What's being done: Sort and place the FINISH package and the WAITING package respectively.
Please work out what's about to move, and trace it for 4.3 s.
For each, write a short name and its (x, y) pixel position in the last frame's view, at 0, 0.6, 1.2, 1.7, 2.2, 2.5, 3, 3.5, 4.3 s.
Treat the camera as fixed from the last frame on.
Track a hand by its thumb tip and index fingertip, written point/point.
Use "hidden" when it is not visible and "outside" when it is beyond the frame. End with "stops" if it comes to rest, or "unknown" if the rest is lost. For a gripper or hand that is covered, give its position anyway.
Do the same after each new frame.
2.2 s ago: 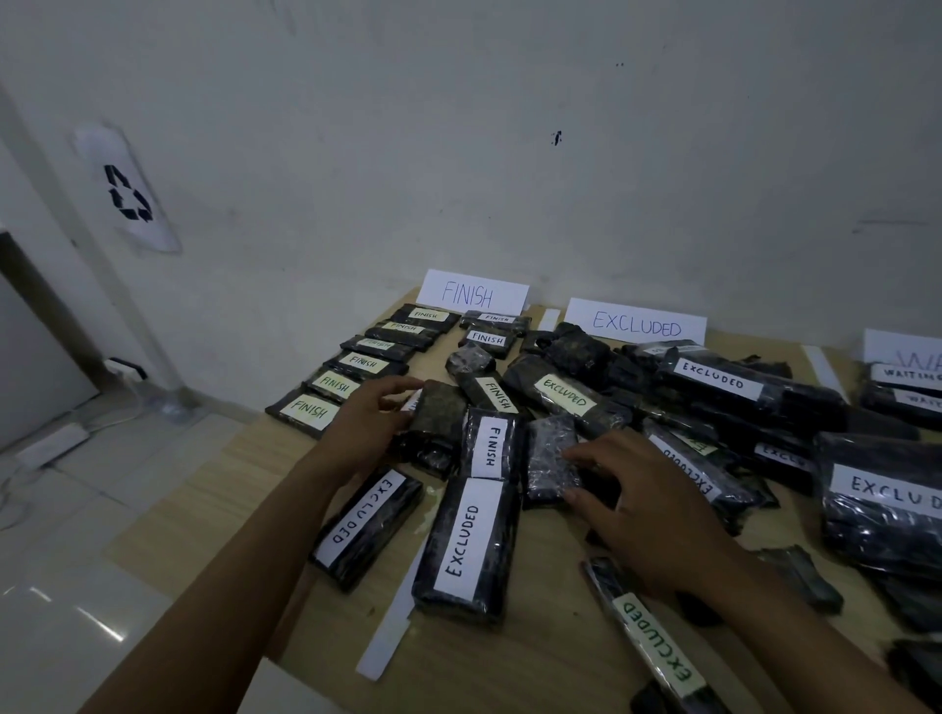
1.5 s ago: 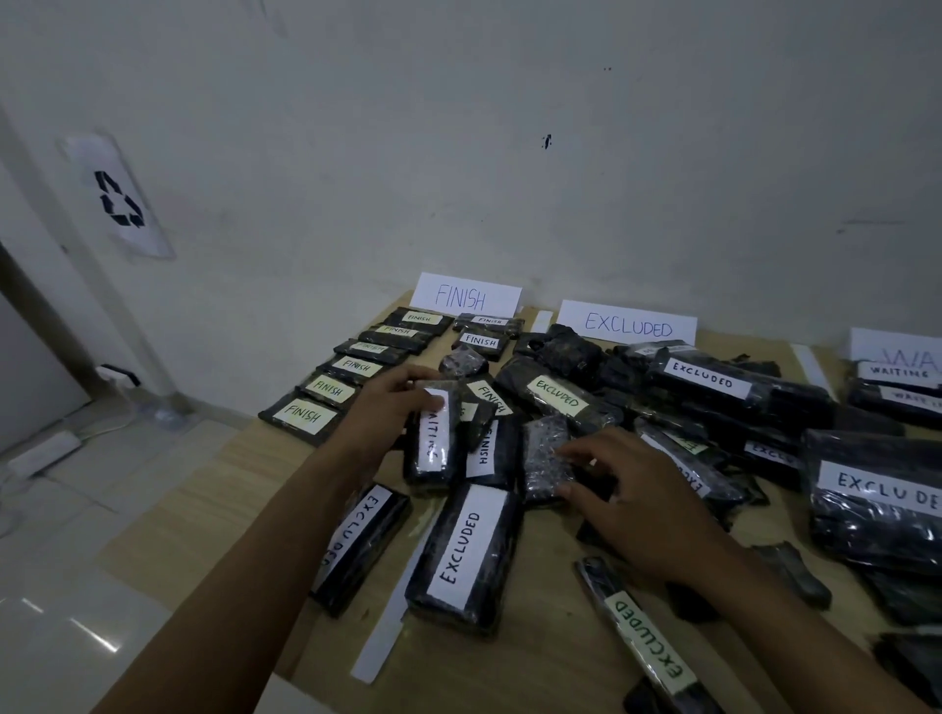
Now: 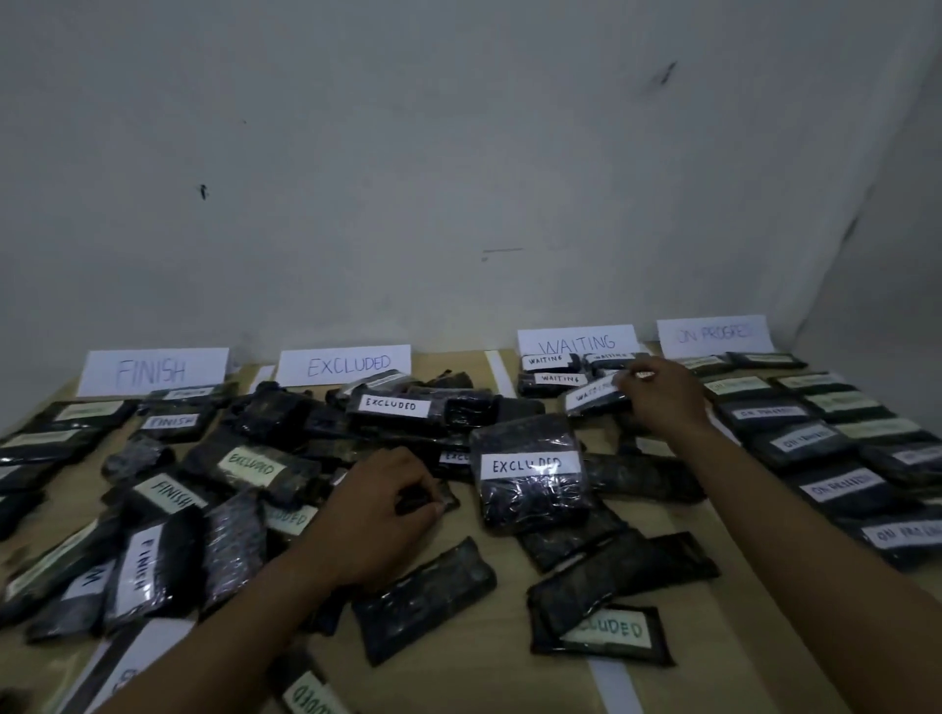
black package with white WAITING label: (596, 395) (562, 399) (564, 407) stops
large square black EXCLUDED package: (530, 471) (530, 471) (530, 471) (530, 471) (466, 467) (464, 465) (506, 487) (499, 488) (497, 487)
long thick package with yellow WAITING label: (643, 477) (643, 477) (643, 477) (626, 489) (546, 497) (549, 504) (666, 480) (685, 492) (692, 493)
flat black package with yellow WAITING label: hidden hidden hidden (671, 472) (671, 472) (671, 472) (671, 472) (671, 472) (658, 440)
left hand: (443, 505)/(435, 506) (440, 509)/(435, 505) (438, 514)/(435, 509) (449, 514)/(450, 492) (442, 495)/(438, 422) (437, 486)/(433, 416) (468, 544)/(474, 486) (466, 556)/(465, 494) (467, 554)/(468, 496)
right hand: (617, 371)/(621, 371) (570, 411)/(569, 377) (588, 418)/(567, 387) (607, 514)/(578, 454) (548, 458)/(514, 442) (545, 449)/(521, 437) (635, 471)/(648, 436) (681, 504)/(661, 460) (613, 429)/(639, 397)

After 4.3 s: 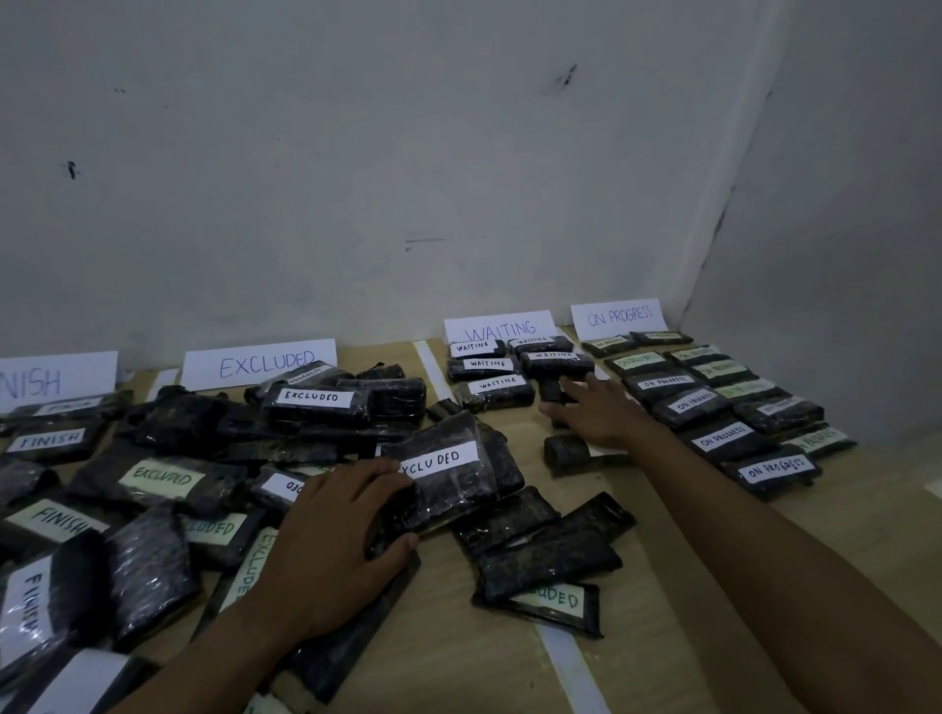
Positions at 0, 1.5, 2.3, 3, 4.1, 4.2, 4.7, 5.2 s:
flat black package with green WAITING label: (549, 562) (542, 556) (599, 530) (648, 492) (651, 485) stops
slim black ON PROGRESS package: (587, 526) (587, 526) (587, 526) (587, 526) (555, 631) (550, 630) (574, 603) (654, 542)
right hand: (541, 407)/(562, 376) (559, 574)/(531, 530) (612, 495)/(605, 488) (675, 455)/(678, 464) (527, 589)/(557, 543) (505, 631)/(538, 567) (583, 625)/(560, 536) (662, 535)/(655, 503)

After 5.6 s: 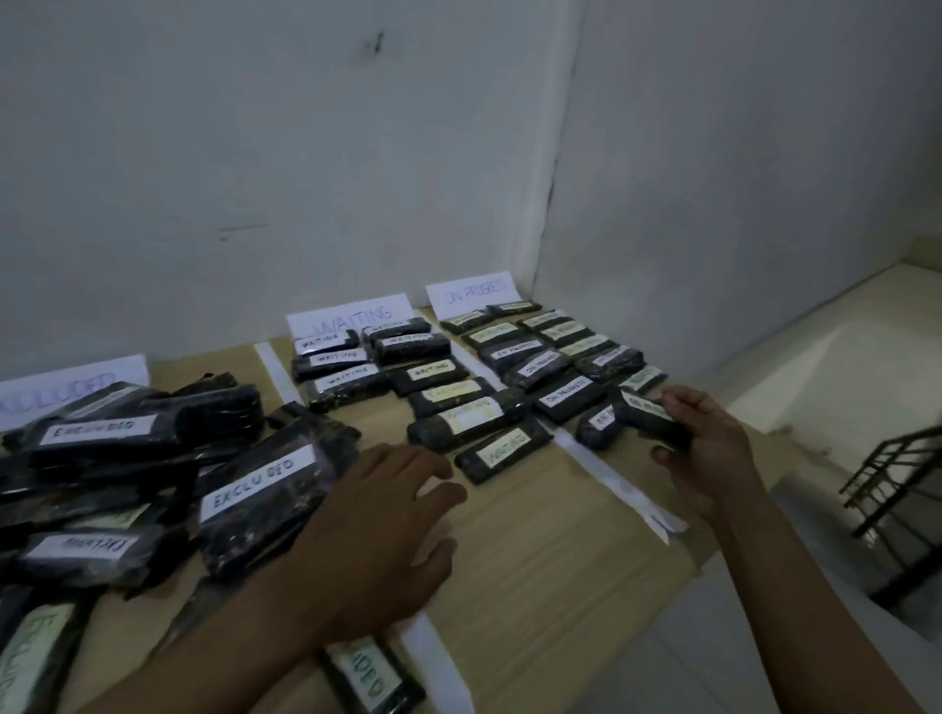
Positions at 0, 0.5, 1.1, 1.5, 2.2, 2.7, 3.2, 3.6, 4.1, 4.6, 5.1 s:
slim black ON PROGRESS package: (649, 417) (675, 404) (665, 397) (654, 398) stops
flat black package with green EXCLUDED label: (368, 670) (368, 670) (368, 670) (368, 670) (383, 564) (409, 473) (288, 691) stops
small black package with green WAITING label: (352, 525) (352, 525) (352, 525) (352, 525) (352, 525) (352, 525) (352, 525) (384, 490) (396, 465) (376, 506) (356, 399)
wide black package with white WAITING label: (341, 464) (341, 464) (341, 464) (341, 464) (341, 464) (341, 464) (341, 464) (341, 464) (328, 486) (308, 522) (291, 533)
left hand: (455, 540)/(458, 501) (526, 558)/(528, 531) (521, 553)/(526, 523) (421, 507)/(425, 486) (305, 526)/(320, 496) (322, 545)/(329, 496) (285, 539)/(315, 514) (287, 521)/(312, 512) (297, 524)/(321, 500) (271, 529)/(288, 509) (258, 538)/(276, 490)
right hand: (659, 401)/(665, 396) (671, 384)/(687, 379) (662, 394)/(663, 394) (499, 475)/(500, 477) (388, 597)/(388, 533) (436, 444)/(429, 419) (338, 577)/(345, 567) (403, 468)/(399, 493) (416, 471)/(424, 462) (374, 509)/(380, 455) (365, 384)/(370, 370)

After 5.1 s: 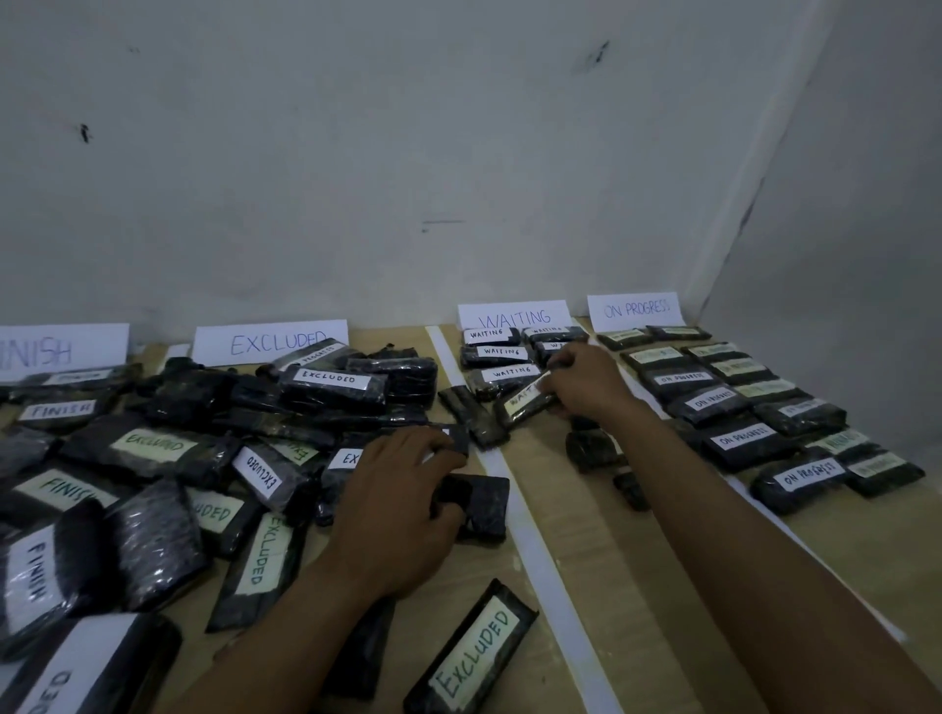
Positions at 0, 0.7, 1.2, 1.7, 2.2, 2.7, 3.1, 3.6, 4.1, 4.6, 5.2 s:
slim black package with white WAITING label: (473, 417) (473, 417) (456, 423) (479, 395) (546, 429) (535, 446) (538, 439) stops
wide black package with white WAITING label: (471, 506) (471, 506) (471, 506) (471, 506) (471, 506) (471, 506) (471, 506) (501, 491) (539, 499) (578, 524) (541, 497)
left hand: (450, 504)/(461, 464) (440, 498)/(447, 481) (439, 499)/(444, 484) (440, 503)/(445, 487) (441, 498)/(445, 487) (440, 501)/(446, 489) (440, 502)/(447, 485) (420, 471)/(441, 463) (444, 511)/(457, 493) (464, 531)/(468, 522) (463, 529)/(470, 524)
right hand: (540, 385)/(546, 373) (510, 427)/(514, 396) (460, 454)/(476, 424) (527, 390)/(499, 386) (570, 386)/(578, 384) (524, 447)/(525, 427) (526, 447)/(533, 427) (512, 487)/(497, 473) (558, 461)/(560, 470) (592, 526)/(617, 562) (560, 517)/(547, 481)

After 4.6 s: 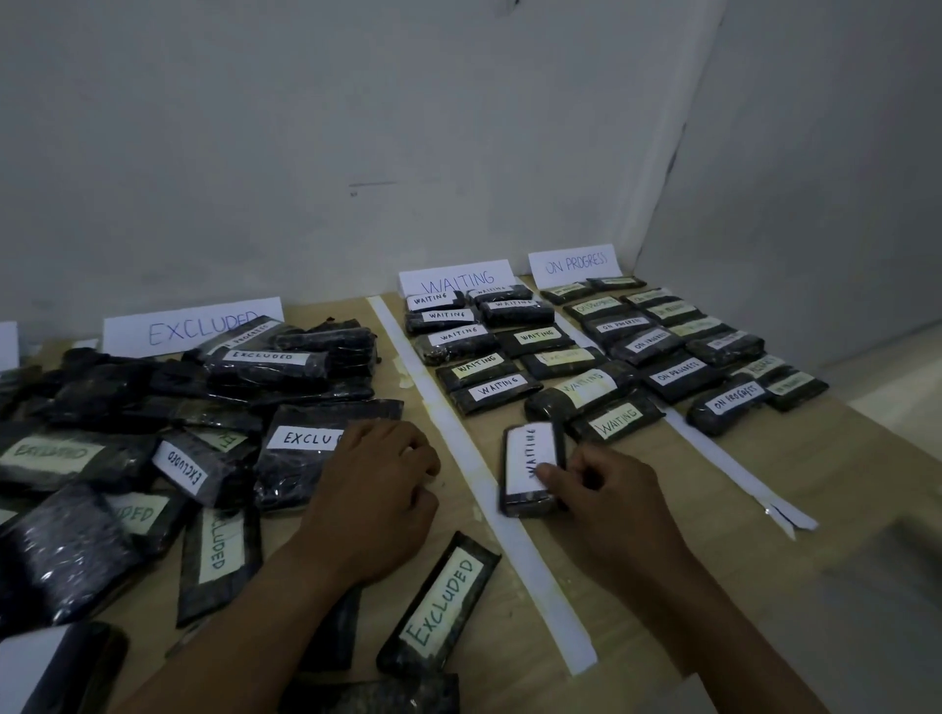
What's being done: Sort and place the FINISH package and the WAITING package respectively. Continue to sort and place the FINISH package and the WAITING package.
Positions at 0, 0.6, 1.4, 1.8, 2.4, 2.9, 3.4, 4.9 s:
large square black EXCLUDED package: (321, 450) (321, 450) (321, 450) (321, 450) (321, 450) (321, 450) (318, 445) (220, 482)
wide black package with white WAITING label: (531, 467) (495, 447) (496, 426) (500, 438) (490, 455) (529, 446) (520, 449) (546, 439)
left hand: (422, 488)/(426, 481) (420, 487)/(427, 482) (416, 471)/(427, 466) (412, 468)/(423, 459) (416, 480)/(423, 476) (417, 484)/(423, 480) (385, 441)/(401, 439) (153, 469)/(162, 424)
right hand: (544, 466)/(570, 495) (514, 462)/(499, 431) (508, 445)/(505, 418) (490, 467)/(508, 450) (515, 476)/(496, 442) (554, 471)/(529, 428) (510, 460)/(486, 426) (336, 452)/(309, 439)

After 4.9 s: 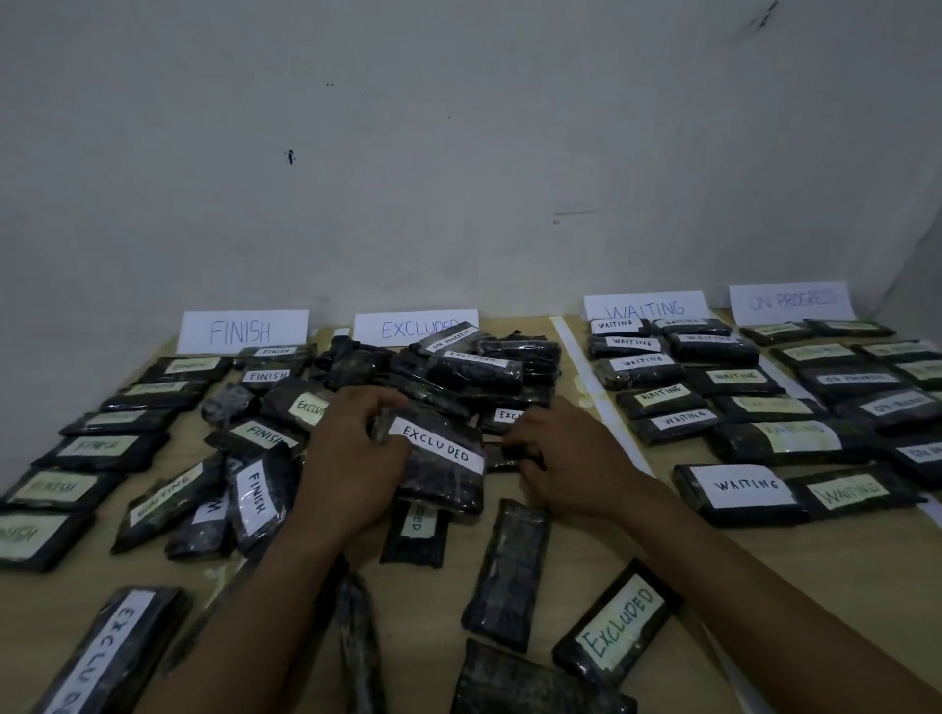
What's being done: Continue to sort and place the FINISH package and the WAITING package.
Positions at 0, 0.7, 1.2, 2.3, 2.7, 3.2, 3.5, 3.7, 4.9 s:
large square black EXCLUDED package: (433, 456) (457, 459) (456, 449) (456, 449) (456, 449) (456, 449) (456, 449) (456, 449) hidden
small black package with green FINISH label: (505, 456) (585, 412) (750, 491) (124, 436) (223, 368) (248, 381) (243, 404) (252, 405) (232, 403)
small rounded package with white FINISH label: (228, 405) (228, 405) (228, 405) (228, 405) hidden hidden hidden hidden (428, 408)
left hand: (400, 434)/(412, 401) (478, 439)/(483, 434) (685, 562)/(702, 539) (113, 433)/(92, 410) (214, 370)/(205, 357) (227, 400)/(234, 388) (207, 398)/(217, 413) (227, 395)/(203, 376) (410, 438)/(430, 363)
right hand: (525, 453)/(501, 437) (601, 396)/(590, 396) (755, 512)/(756, 484) (342, 627)/(358, 606) (347, 598)/(357, 586) (345, 589)/(364, 586) (347, 590)/(364, 583) (352, 594)/(367, 581) (423, 434)/(444, 360)

